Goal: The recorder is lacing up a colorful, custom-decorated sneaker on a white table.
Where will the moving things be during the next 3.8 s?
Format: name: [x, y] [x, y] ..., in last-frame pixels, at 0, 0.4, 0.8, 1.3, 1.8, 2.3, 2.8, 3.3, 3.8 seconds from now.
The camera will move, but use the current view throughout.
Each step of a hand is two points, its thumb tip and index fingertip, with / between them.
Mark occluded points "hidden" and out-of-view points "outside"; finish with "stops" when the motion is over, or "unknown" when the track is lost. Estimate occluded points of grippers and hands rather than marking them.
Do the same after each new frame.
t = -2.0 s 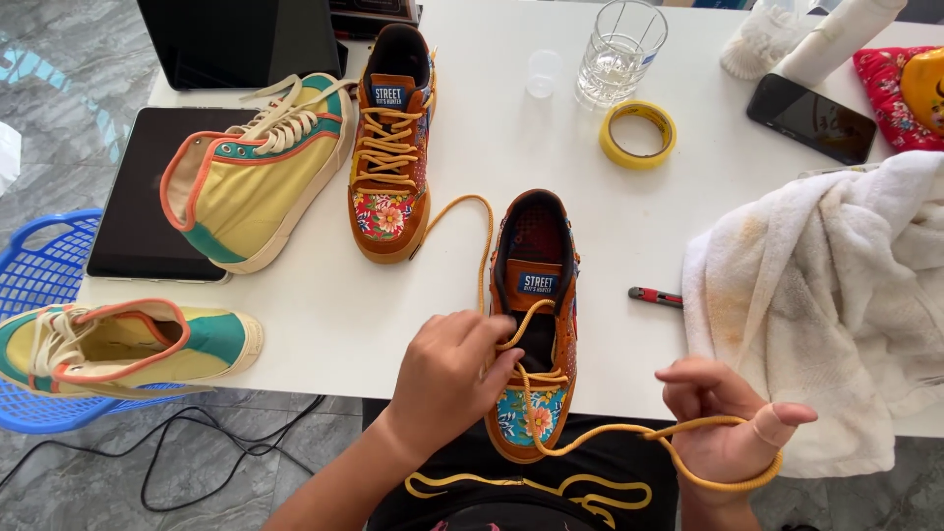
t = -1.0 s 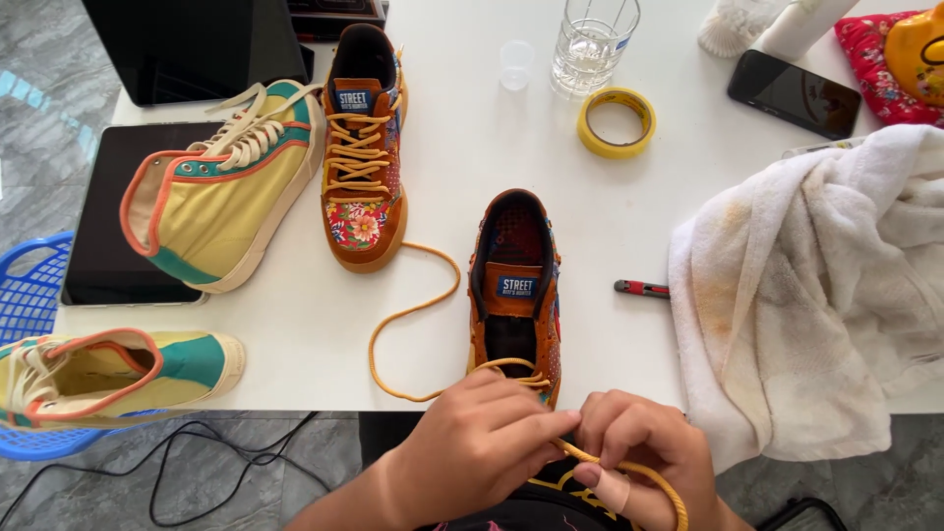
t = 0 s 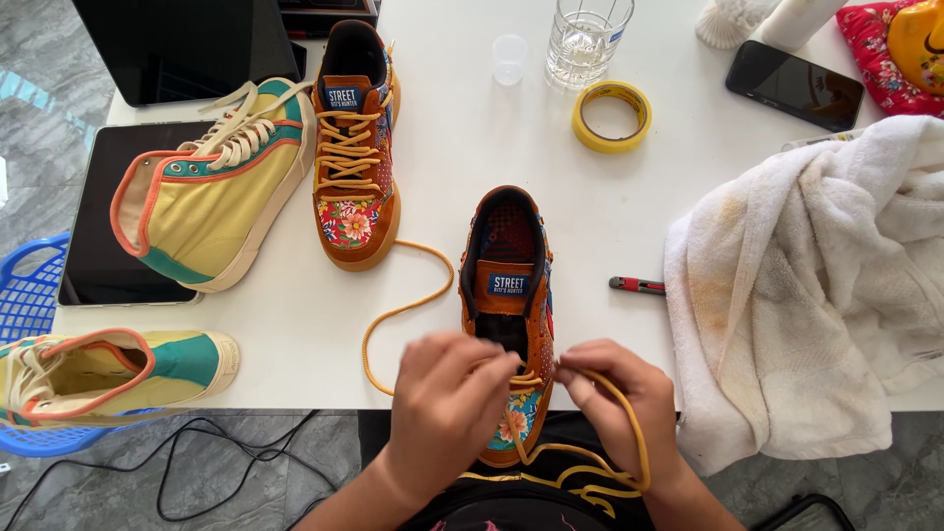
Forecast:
left hand: [513, 382]/[513, 367] [523, 370]/[522, 356] [527, 370]/[526, 364] [526, 373]/[519, 374] [517, 370]/[514, 360] [520, 374]/[519, 370] [516, 359]/[520, 339] [516, 361]/[517, 350] [512, 372]/[510, 347]
right hand: [567, 382]/[560, 368] [546, 369]/[545, 343] [543, 367]/[543, 350] [539, 366]/[538, 354] [551, 372]/[548, 358] [535, 372]/[538, 360] [553, 362]/[525, 344] [546, 362]/[536, 355] [548, 362]/[535, 357]

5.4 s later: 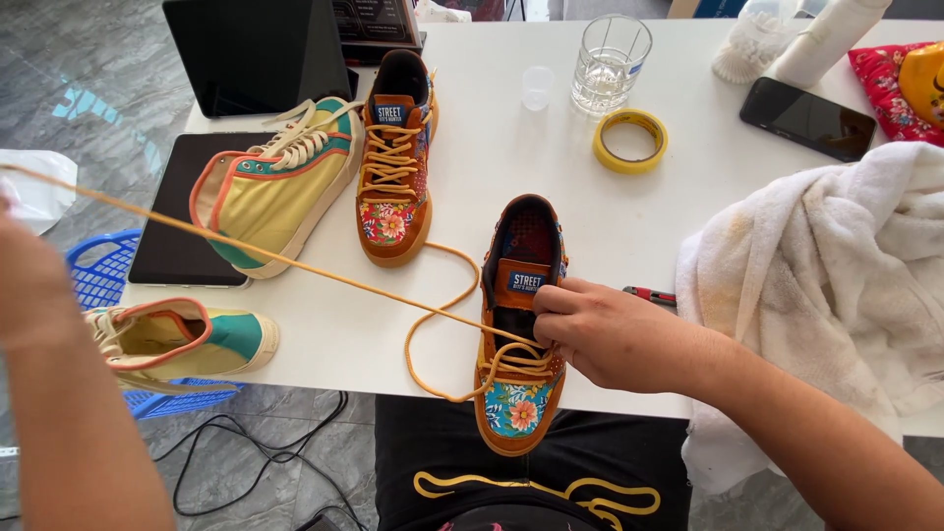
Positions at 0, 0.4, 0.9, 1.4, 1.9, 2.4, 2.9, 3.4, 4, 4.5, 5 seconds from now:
yellow-orange shoelace: [516, 351] [516, 361] [521, 364] [524, 376] [508, 371] [511, 365] [517, 368] [477, 388] [520, 371] [513, 372] [495, 378]
left hand: [46, 197]/[67, 184] [469, 350]/[474, 312] [508, 330]/[519, 308] [519, 365]/[517, 357] [476, 389]/[482, 370] [448, 331]/[432, 303] [453, 401]/[452, 386] [365, 376]/[354, 373] [393, 339]/[411, 355] [473, 366]/[479, 359] [474, 360]/[469, 350]
right hand: [556, 356]/[550, 348] [555, 359]/[547, 344] [570, 345]/[554, 346] [533, 380]/[540, 359] [526, 385]/[509, 351] [596, 282]/[576, 231] [664, 195]/[672, 179] [485, 401]/[474, 379] [635, 492]/[636, 499] [547, 517]/[542, 488] [506, 364]/[500, 339]

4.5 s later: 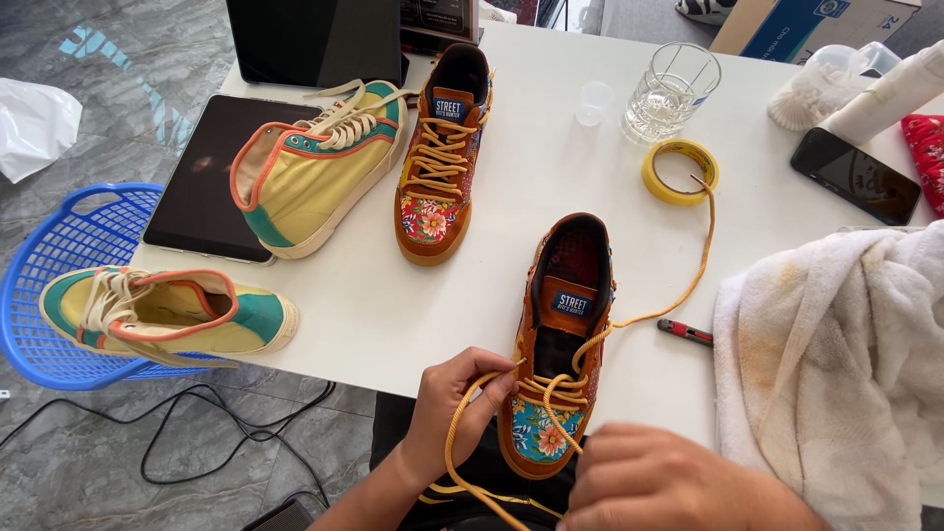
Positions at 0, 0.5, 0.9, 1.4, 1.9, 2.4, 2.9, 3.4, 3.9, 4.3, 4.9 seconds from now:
yellow-orange shoelace: [555, 389] [530, 391] [533, 390] [531, 391] [529, 389] [525, 391] [527, 391] [529, 387] [529, 388] [539, 394] [553, 383]
left hand: [510, 377]/[515, 369] [513, 371]/[511, 359] [520, 375]/[517, 366] [516, 369]/[514, 359] [517, 366]/[518, 358] [521, 374]/[523, 352] [508, 379]/[512, 366] [518, 365]/[513, 349] [521, 365]/[518, 359] [530, 380]/[532, 348] [523, 379]/[527, 351]
right hand: outside/[593, 520] [545, 379]/[543, 352] [545, 375]/[539, 360] [542, 376]/[539, 369] [540, 373]/[537, 368] [540, 374]/[538, 359] [539, 375]/[536, 366] [537, 371]/[538, 367] [542, 367]/[538, 362] [536, 366]/[541, 358] [602, 348]/[601, 336]

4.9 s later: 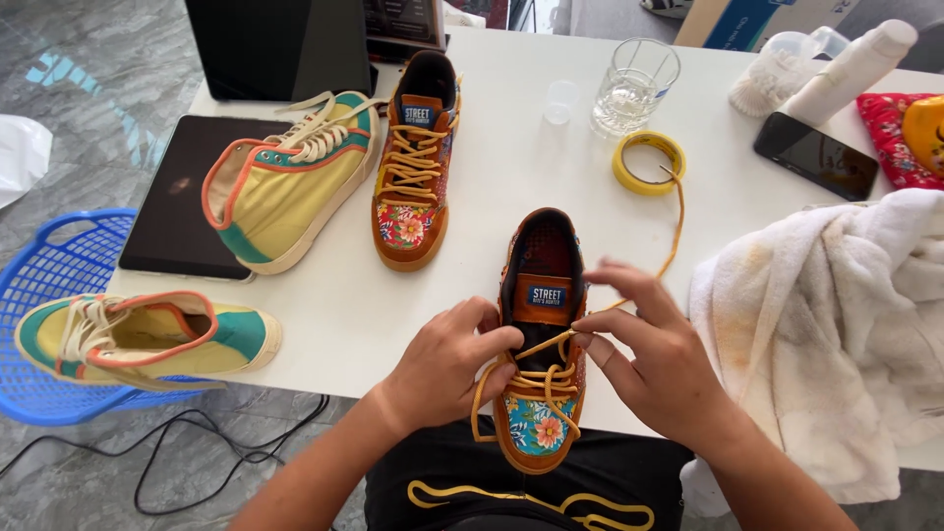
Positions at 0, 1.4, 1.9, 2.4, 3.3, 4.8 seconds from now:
left hand: [512, 374]/[514, 346] [500, 372]/[501, 353] [516, 389]/[512, 358] [531, 399]/[505, 356] [528, 391]/[515, 358] [559, 498]/[552, 475]
right hand: [585, 337]/[583, 326] [890, 297]/[875, 289] [586, 384]/[601, 343] [685, 374]/[701, 373] [767, 371]/[760, 400] [597, 397]/[601, 384]

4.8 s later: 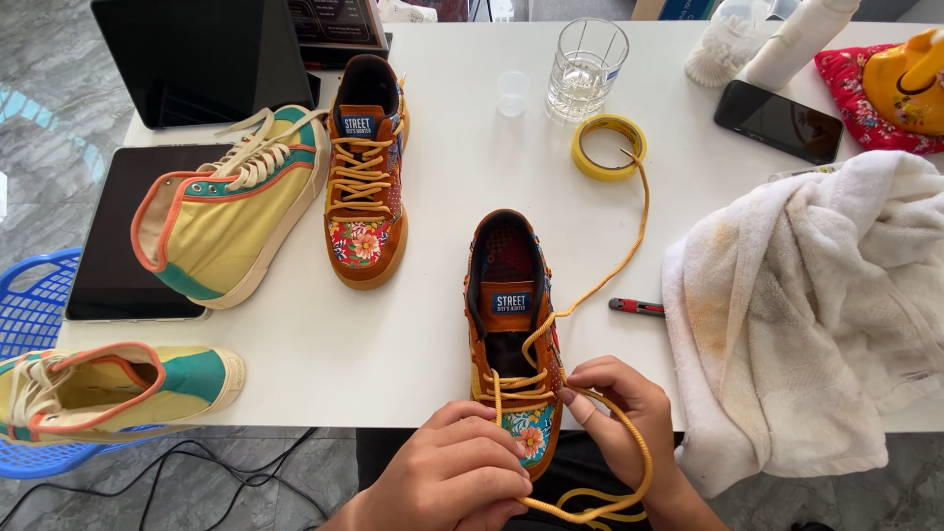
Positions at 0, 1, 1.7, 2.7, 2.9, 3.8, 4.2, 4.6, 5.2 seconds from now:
orange sneaker with turquoise floral toe: [513, 342] [515, 343] [512, 342] [518, 342] [519, 341] [518, 341] [530, 323] stops
yellow-orange shoelace: [524, 383] [534, 384] [533, 380] [543, 370] [549, 364] [554, 325] [562, 343] [554, 357] [546, 361]
left hand: [528, 511]/[518, 489] [533, 354]/[547, 334] [530, 356]/[532, 350] [539, 339]/[554, 327] [528, 354]/[557, 321] [551, 366]/[572, 281] [534, 354]/[557, 308] [551, 445]/[527, 435] [540, 462]/[526, 450]
right hand: [569, 395]/[572, 381] [559, 381]/[563, 366] [547, 369]/[554, 360] [563, 357]/[574, 348] [584, 375]/[570, 341] [631, 276]/[643, 233] [685, 273]/[695, 235] [598, 366]/[596, 341] [593, 382]/[587, 358]

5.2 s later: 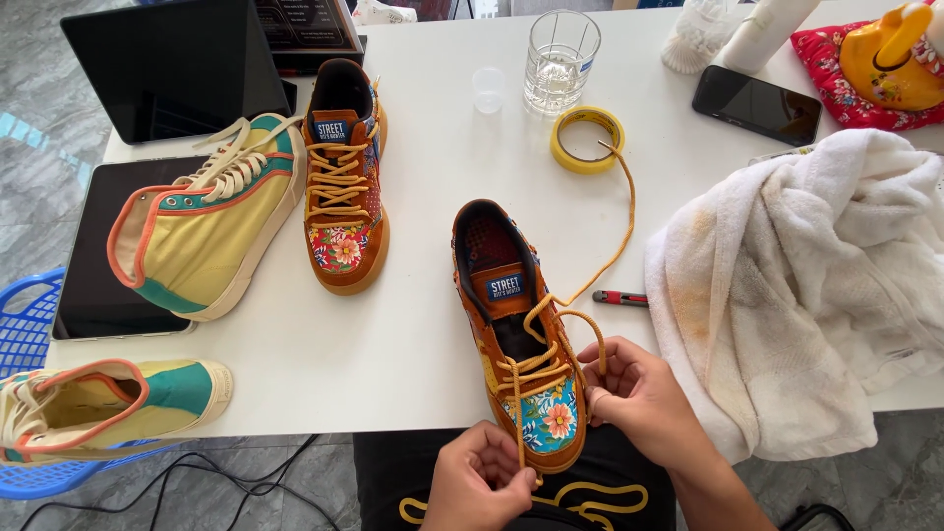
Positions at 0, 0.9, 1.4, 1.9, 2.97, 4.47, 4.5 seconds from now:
orange sneaker with turquoise floral toe: [518, 333] [513, 337] [513, 337] [513, 337] [510, 354] stops
yellow-orange shoelace: [535, 369] [533, 382] [545, 378] [532, 377] [541, 364] [553, 346] [554, 346]
left hand: [532, 472]/[519, 460] [494, 493]/[468, 490] unknown
right hand: [584, 389]/[577, 364] [589, 396]/[586, 371] [597, 374]/[595, 354] [596, 366]/[595, 339] outside [585, 353]/[577, 343] [587, 352]/[577, 343]

